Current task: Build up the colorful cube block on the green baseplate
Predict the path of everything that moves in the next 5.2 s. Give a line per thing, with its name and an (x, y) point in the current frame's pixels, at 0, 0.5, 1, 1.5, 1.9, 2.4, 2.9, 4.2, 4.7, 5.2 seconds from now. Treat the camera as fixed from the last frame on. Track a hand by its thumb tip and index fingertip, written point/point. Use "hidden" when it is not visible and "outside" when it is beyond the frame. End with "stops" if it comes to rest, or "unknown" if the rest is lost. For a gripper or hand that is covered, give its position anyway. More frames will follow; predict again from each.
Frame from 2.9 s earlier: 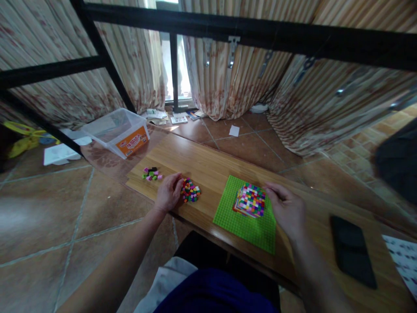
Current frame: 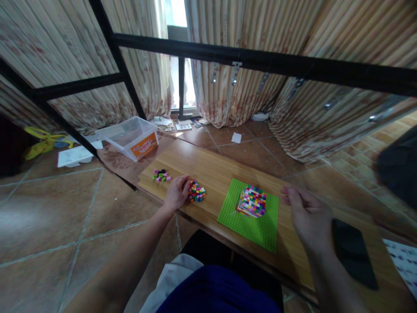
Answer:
small purple brick: hidden hidden hidden hidden (205, 197) (226, 210) (272, 192) (265, 188) stops
right hand: (287, 189)/(280, 189) (205, 208)/(201, 206) (201, 199)/(199, 199) (208, 199)/(207, 198) (206, 197)/(204, 197) (229, 213)/(224, 208) (275, 194)/(269, 192) (266, 189)/(263, 184) (264, 190)/(264, 185) (263, 191)/(262, 186)

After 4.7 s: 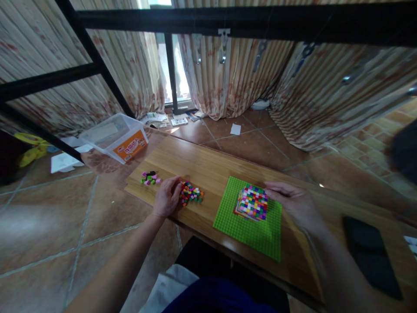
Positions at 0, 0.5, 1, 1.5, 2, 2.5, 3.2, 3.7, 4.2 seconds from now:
small green brick: hidden hidden hidden (200, 202) (206, 225) (276, 196) (266, 192) stops
right hand: (264, 191)/(264, 184) (262, 192)/(261, 185) (265, 198)/(263, 191) (199, 204)/(201, 203) (211, 226)/(207, 223) (279, 197)/(271, 192) (269, 195)/(261, 188) (271, 193)/(265, 190) (268, 192)/(263, 192)

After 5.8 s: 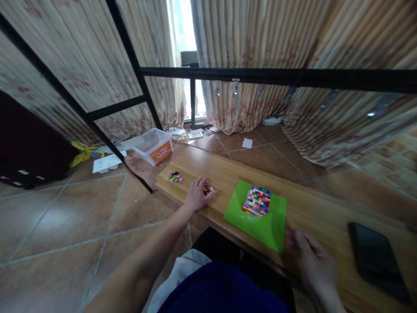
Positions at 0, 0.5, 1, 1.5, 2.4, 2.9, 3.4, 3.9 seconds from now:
small pale pink brick: hidden hidden hidden hidden (217, 190) (281, 217) (274, 196) (272, 196)
left hand: (215, 193)/(209, 180) (220, 193)/(217, 185) stops

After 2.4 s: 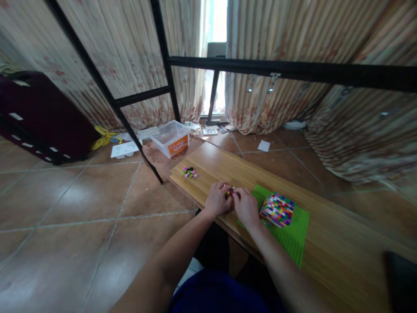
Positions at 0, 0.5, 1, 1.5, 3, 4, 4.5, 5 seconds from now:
small pale pink brick: (233, 190) (304, 230) (298, 206) (295, 205) (297, 207) hidden hidden hidden
right hand: (234, 194)/(230, 196) (301, 229)/(301, 229) (299, 208)/(297, 207) (297, 207)/(293, 207) (299, 209)/(299, 206) (295, 201)/(289, 200) (293, 200)/(287, 200) (307, 204)/(293, 202)

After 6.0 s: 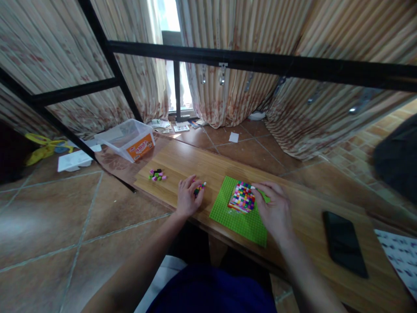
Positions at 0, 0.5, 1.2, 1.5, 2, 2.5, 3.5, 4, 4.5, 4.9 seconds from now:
small pale pink brick: (252, 188) (238, 183) (240, 185) (239, 185) (240, 185) (239, 184) hidden hidden hidden hidden
small white brick: (205, 183) (205, 183) (205, 183) (205, 183) (205, 183) (205, 183) (205, 185) (221, 183) (245, 185) (240, 185)
left hand: (202, 189)/(203, 183) (232, 189)/(237, 184) (238, 193)/(242, 184) (239, 193)/(243, 185) (240, 193)/(243, 186) (240, 192)/(244, 187) (208, 216)/(215, 211) (209, 210)/(215, 205) (230, 183)/(236, 181) (240, 181)/(245, 186)
right hand: (254, 190)/(250, 187) (240, 187)/(236, 184) (243, 183)/(240, 182) (241, 183)/(239, 182) (238, 183)/(239, 181) (239, 182)/(239, 181) (207, 182)/(205, 187) (222, 184)/(220, 186) (249, 186)/(246, 186) (244, 186)/(242, 186)

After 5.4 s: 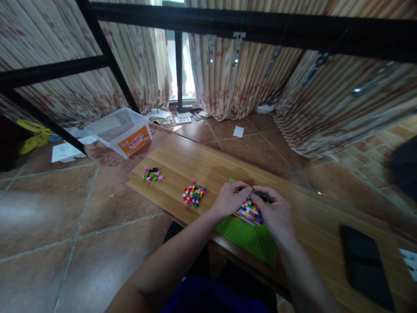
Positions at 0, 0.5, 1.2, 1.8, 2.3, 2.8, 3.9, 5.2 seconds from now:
small dark green brick: hidden hidden hidden hidden (196, 207) (204, 210) (270, 211) (254, 191)
left hand: (250, 189)/(253, 194) (249, 191)/(254, 194) (238, 188)/(242, 185) unknown
right hand: (250, 193)/(251, 189) (251, 196)/(250, 191) (273, 195)/(271, 190) (203, 206)/(200, 203) (194, 208)/(196, 205) (204, 211)/(202, 205) (274, 218)/(267, 213) (258, 195)/(254, 191)

